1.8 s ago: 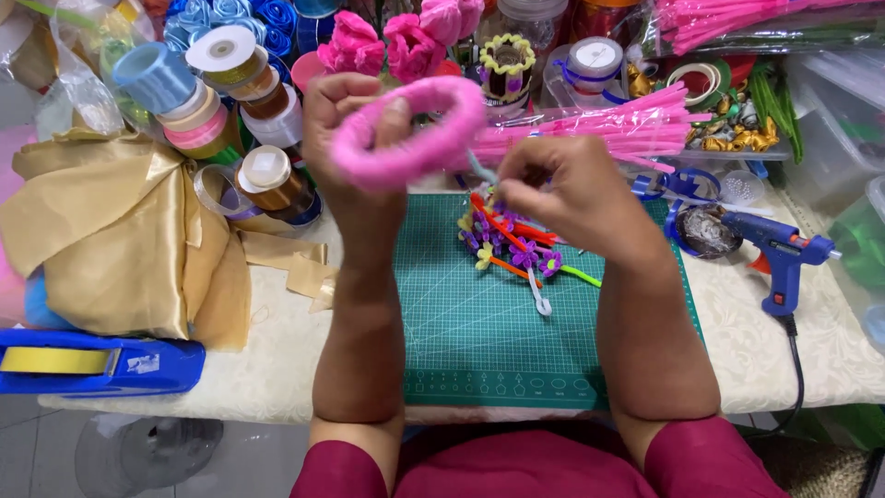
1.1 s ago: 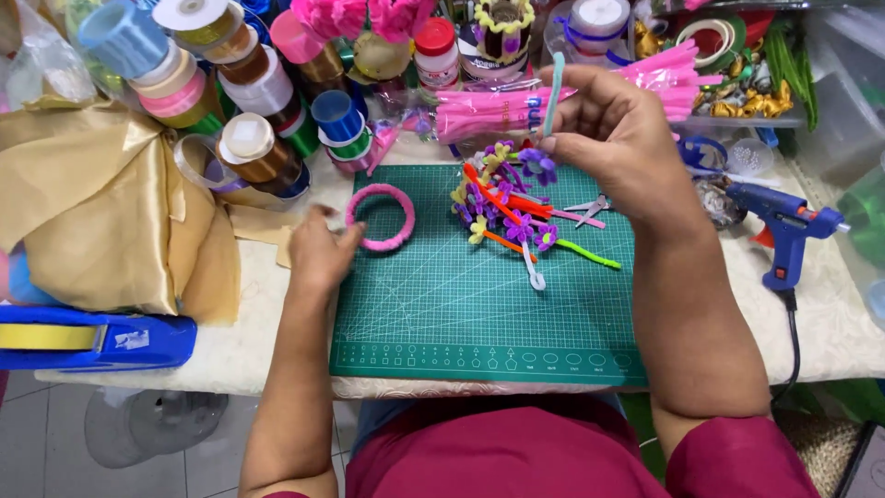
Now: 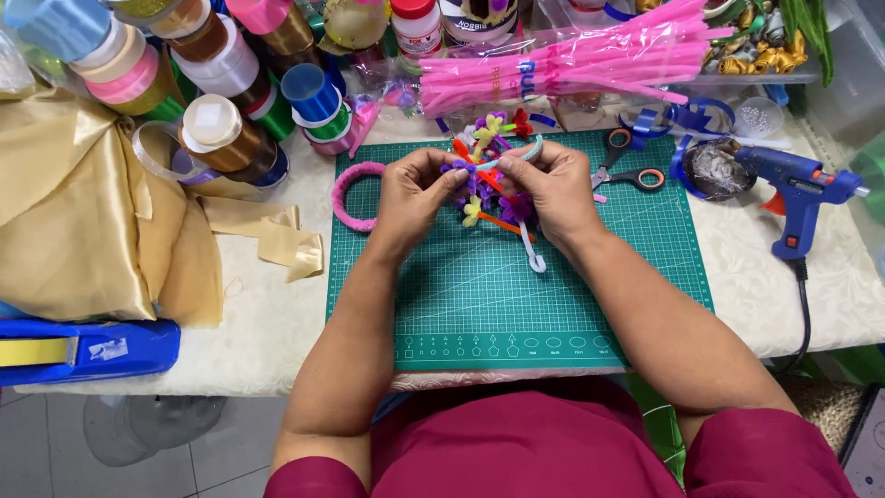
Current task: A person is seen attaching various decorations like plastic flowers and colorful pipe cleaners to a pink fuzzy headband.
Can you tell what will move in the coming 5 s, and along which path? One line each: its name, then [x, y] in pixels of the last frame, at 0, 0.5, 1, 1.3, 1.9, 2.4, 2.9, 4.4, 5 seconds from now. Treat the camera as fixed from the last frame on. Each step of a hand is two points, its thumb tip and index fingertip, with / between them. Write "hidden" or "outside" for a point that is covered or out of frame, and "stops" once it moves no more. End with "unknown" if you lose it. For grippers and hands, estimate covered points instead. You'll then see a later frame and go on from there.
purple flower with light blue stem: [487, 165] [472, 167] [467, 174] [460, 174] [459, 169] [405, 158] [395, 160] stops
purple flower with orange stem: [481, 173] [481, 173] [481, 173] [481, 173] [481, 173] [494, 158] [504, 151] [508, 175] [418, 127]
left hand: [467, 170]/[465, 162] [453, 168]/[450, 164] [446, 171]/[445, 168] [439, 166]/[440, 163] [436, 167]/[433, 158] [395, 156]/[383, 141] [512, 207]/[497, 164] [480, 210]/[482, 189] [413, 148]/[386, 126]
right hand: [501, 159]/[504, 158] [506, 157]/[516, 164] [511, 155]/[505, 154] [505, 173]/[502, 165] [504, 165]/[516, 174] [508, 178]/[511, 179] [494, 175]/[502, 178] [565, 118]/[555, 154] [519, 163]/[519, 161]

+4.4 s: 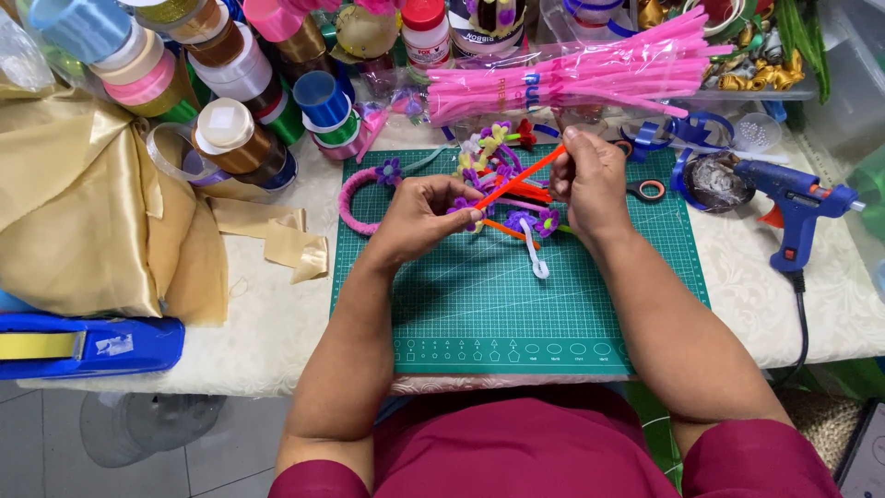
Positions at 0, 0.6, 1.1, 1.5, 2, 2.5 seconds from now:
purple flower with orange stem: [512, 183] [425, 135] [432, 130] stops
purple pipe cleaner flower: hidden [482, 176] [490, 173] [475, 179] [426, 177] hidden
left hand: [484, 216]/[486, 196] [419, 155]/[393, 133] [498, 205]/[481, 159] [480, 180]/[475, 165] [426, 156]/[417, 161] [494, 203]/[478, 166]
right hand: [568, 129]/[557, 163] [522, 171]/[522, 170] [507, 176]/[501, 172] [487, 194]/[479, 197] [512, 184]/[511, 178] [509, 179]/[512, 176]

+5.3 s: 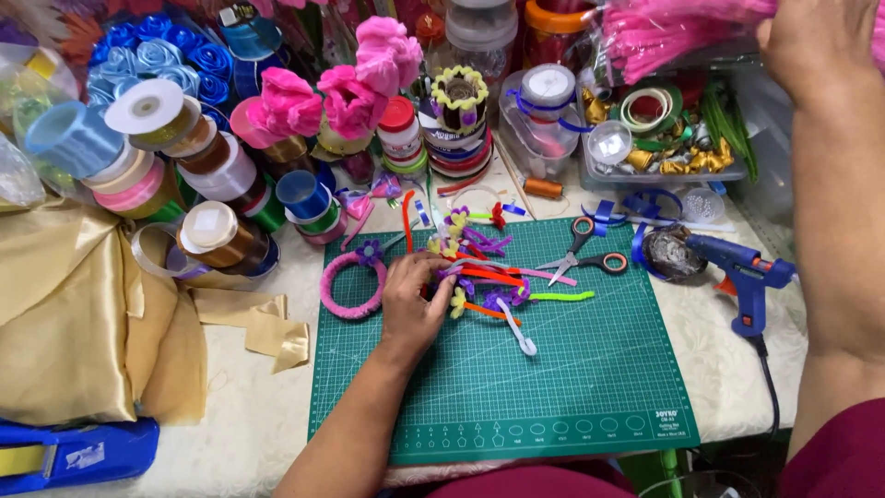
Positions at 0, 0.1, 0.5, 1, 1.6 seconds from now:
bag of pink pipe cleaners: hidden [751, 8] outside [773, 24] [773, 24]
nested green and white tape rolls: [650, 112] [650, 112] [650, 112] [650, 112] [678, 94]

